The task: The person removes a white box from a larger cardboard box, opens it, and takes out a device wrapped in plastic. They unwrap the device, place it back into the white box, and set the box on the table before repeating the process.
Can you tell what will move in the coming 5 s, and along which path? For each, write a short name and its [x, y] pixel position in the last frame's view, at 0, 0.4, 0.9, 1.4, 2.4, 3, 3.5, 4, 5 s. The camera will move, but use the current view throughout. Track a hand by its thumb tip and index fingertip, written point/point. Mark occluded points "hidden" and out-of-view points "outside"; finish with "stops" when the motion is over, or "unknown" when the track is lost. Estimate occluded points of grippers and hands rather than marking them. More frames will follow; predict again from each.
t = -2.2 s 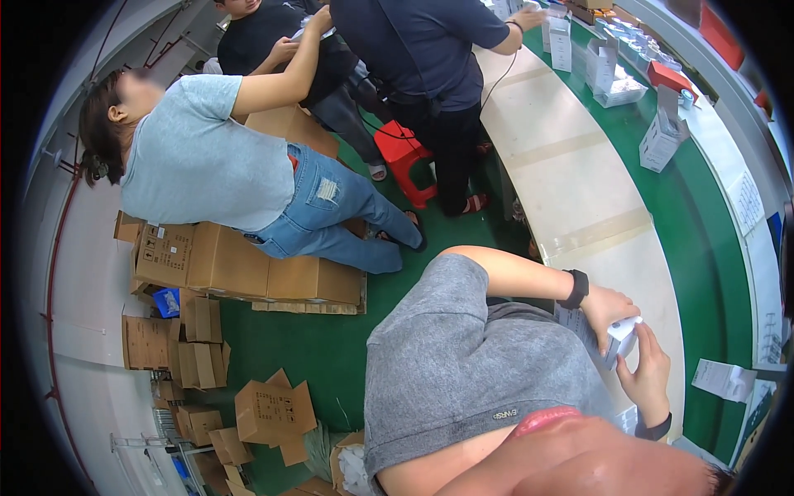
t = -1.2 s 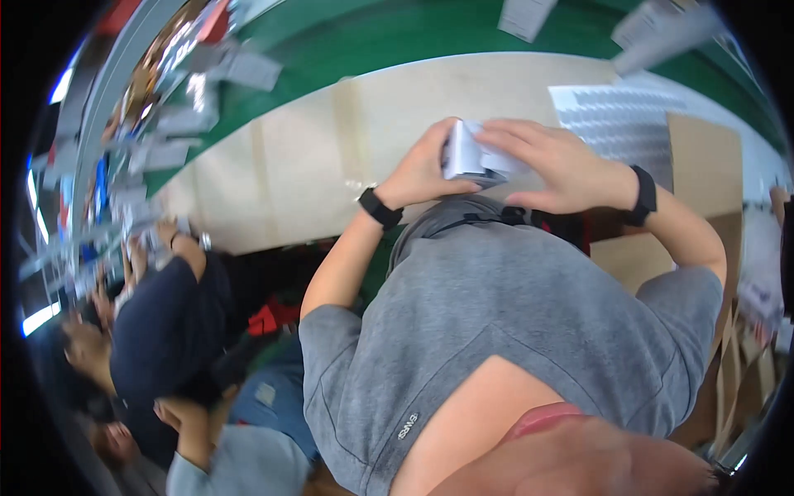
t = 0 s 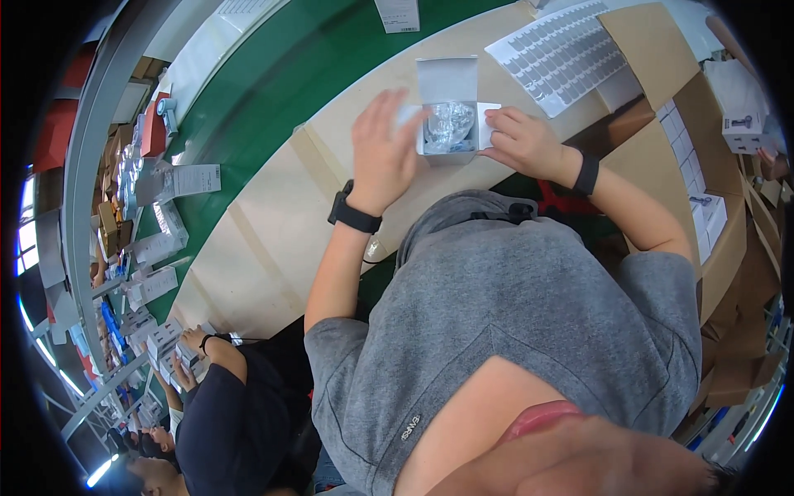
small white product box: [449, 128] [437, 125] [451, 129] [463, 124] [481, 132] [340, 36] [321, 61] stops
small white product box: hidden hidden hidden hidden hidden [707, 279] [652, 236] [661, 219] [500, 141]
light blue device in plastic wrap: [449, 126] [437, 128] [439, 135] [442, 129] [428, 148] [341, 26] [319, 42] stops
left hand: [423, 135]/[422, 105] [430, 145]/[428, 134] [422, 143]/[417, 139] [429, 147]/[422, 137] [438, 203]/[421, 112] [381, 32]/[338, 31] [477, 139]/[467, 120] [497, 155]/[497, 140] [524, 201]/[491, 121]
right hand: [494, 151]/[499, 139] [468, 150]/[469, 142] [460, 132]/[448, 123] [465, 122]/[449, 114] [466, 148]/[430, 116] unknown

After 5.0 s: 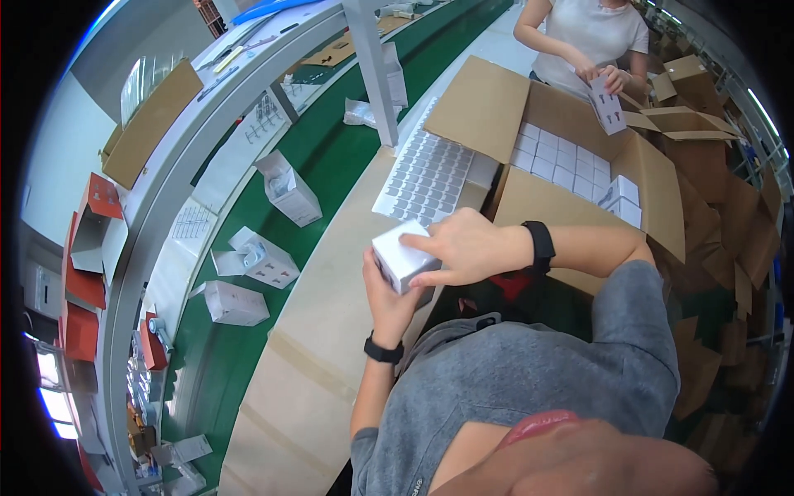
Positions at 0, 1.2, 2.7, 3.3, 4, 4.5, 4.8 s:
small white product box: [406, 255] [388, 302] [393, 311] [383, 307] [376, 308] stops
left hand: [433, 281]/[377, 245] [411, 324]/[356, 310] [359, 312]/[363, 311] [350, 317]/[358, 326] [381, 315]/[373, 305] [386, 312]/[381, 304] [380, 310]/[372, 301]
right hand: [424, 276]/[405, 233] [401, 304]/[367, 316] [350, 244]/[344, 246] [421, 282]/[412, 280] [403, 299]/[392, 301] [398, 293]/[391, 294] [388, 291]/[383, 292]

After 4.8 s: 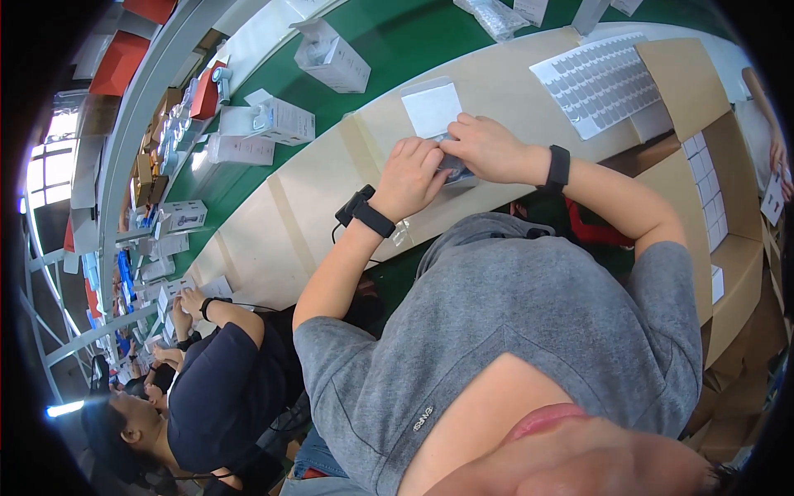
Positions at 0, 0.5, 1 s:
right hand: [468, 157]/[461, 155] [484, 171]/[481, 165] [479, 173]/[483, 164]

